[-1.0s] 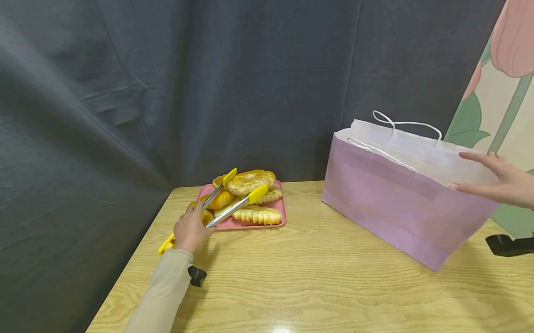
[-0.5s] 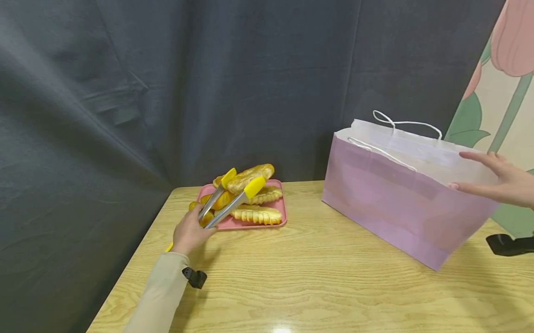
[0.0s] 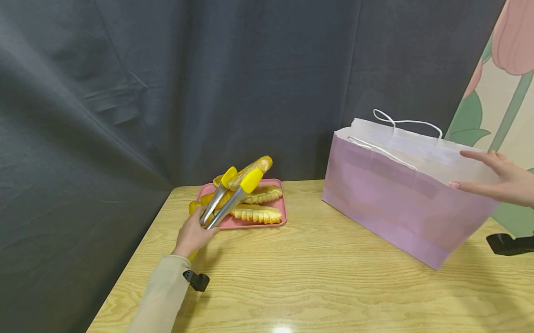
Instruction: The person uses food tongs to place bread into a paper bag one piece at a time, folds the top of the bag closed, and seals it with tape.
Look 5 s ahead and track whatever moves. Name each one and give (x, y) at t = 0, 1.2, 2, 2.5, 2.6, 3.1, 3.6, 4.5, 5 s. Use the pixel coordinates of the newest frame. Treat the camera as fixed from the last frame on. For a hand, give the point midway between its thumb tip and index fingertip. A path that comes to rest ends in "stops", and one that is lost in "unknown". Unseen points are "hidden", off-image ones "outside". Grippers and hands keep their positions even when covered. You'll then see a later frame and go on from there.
yellow-tipped metal tongs: (213, 214) (217, 210) (219, 210) (221, 208) (222, 208) (224, 205) (228, 203) (237, 198) (240, 196)
flat oval golden bread: (250, 173) (252, 156) (256, 154) (258, 151) (258, 151) (264, 148) (266, 146) (274, 139) (279, 136)
left hand: (219, 218) (225, 212) (228, 212) (230, 210) (230, 210) (233, 207) (236, 205) (245, 202) (249, 200)

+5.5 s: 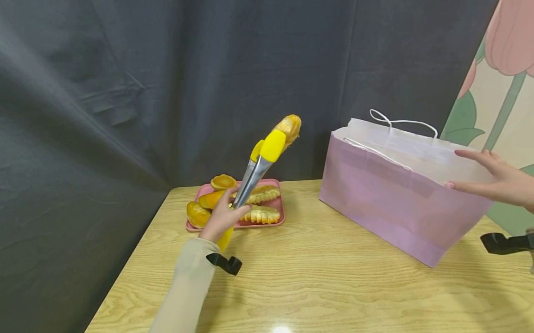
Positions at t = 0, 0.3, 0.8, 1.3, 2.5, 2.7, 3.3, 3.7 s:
yellow-tipped metal tongs: (244, 191) (247, 189) (252, 186) (257, 184) (270, 177) (271, 178) (275, 173) (283, 168)
flat oval golden bread: (284, 134) (288, 131) (296, 127) (302, 125) (320, 122) (322, 123) (330, 119) (339, 116)
left hand: (252, 196) (255, 193) (261, 191) (264, 189) (277, 184) (278, 184) (282, 180) (289, 173)

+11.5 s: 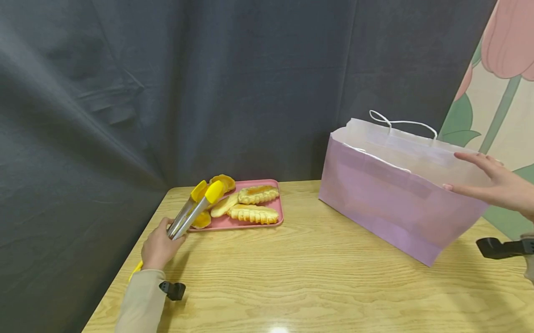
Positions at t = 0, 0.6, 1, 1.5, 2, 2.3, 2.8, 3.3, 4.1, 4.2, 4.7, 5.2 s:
yellow-tipped metal tongs: (178, 228) (179, 227) (181, 228) (184, 228) (187, 228) (193, 227) (201, 224) (205, 223) (212, 208) (213, 206) (222, 201) (229, 195)
twisted ring-shaped bread: (209, 194) (211, 192) (213, 191) (215, 187) (209, 179) (214, 179) (218, 172) (216, 169) (223, 150) (225, 148) (239, 144) (250, 139)
left hand: (185, 230) (186, 230) (188, 230) (190, 231) (196, 232) (204, 229) (216, 228) (221, 228) (228, 213) (229, 210) (237, 205) (242, 199)

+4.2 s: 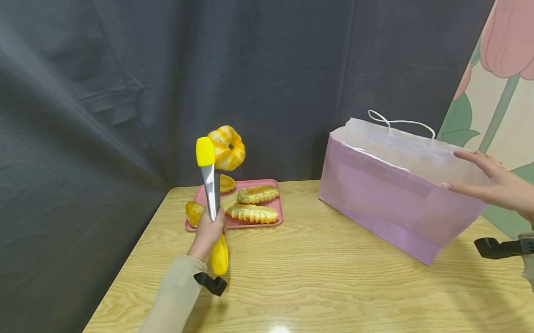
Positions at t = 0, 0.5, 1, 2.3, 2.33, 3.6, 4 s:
yellow-tipped metal tongs: (214, 205) (222, 200) (229, 195) (260, 180) (260, 180) (293, 162) hidden
twisted ring-shaped bread: (225, 148) (239, 144) (250, 139) (286, 127) (287, 127) (325, 110) hidden
left hand: (229, 210) (237, 204) (242, 199) (269, 188) (270, 187) (303, 172) unknown

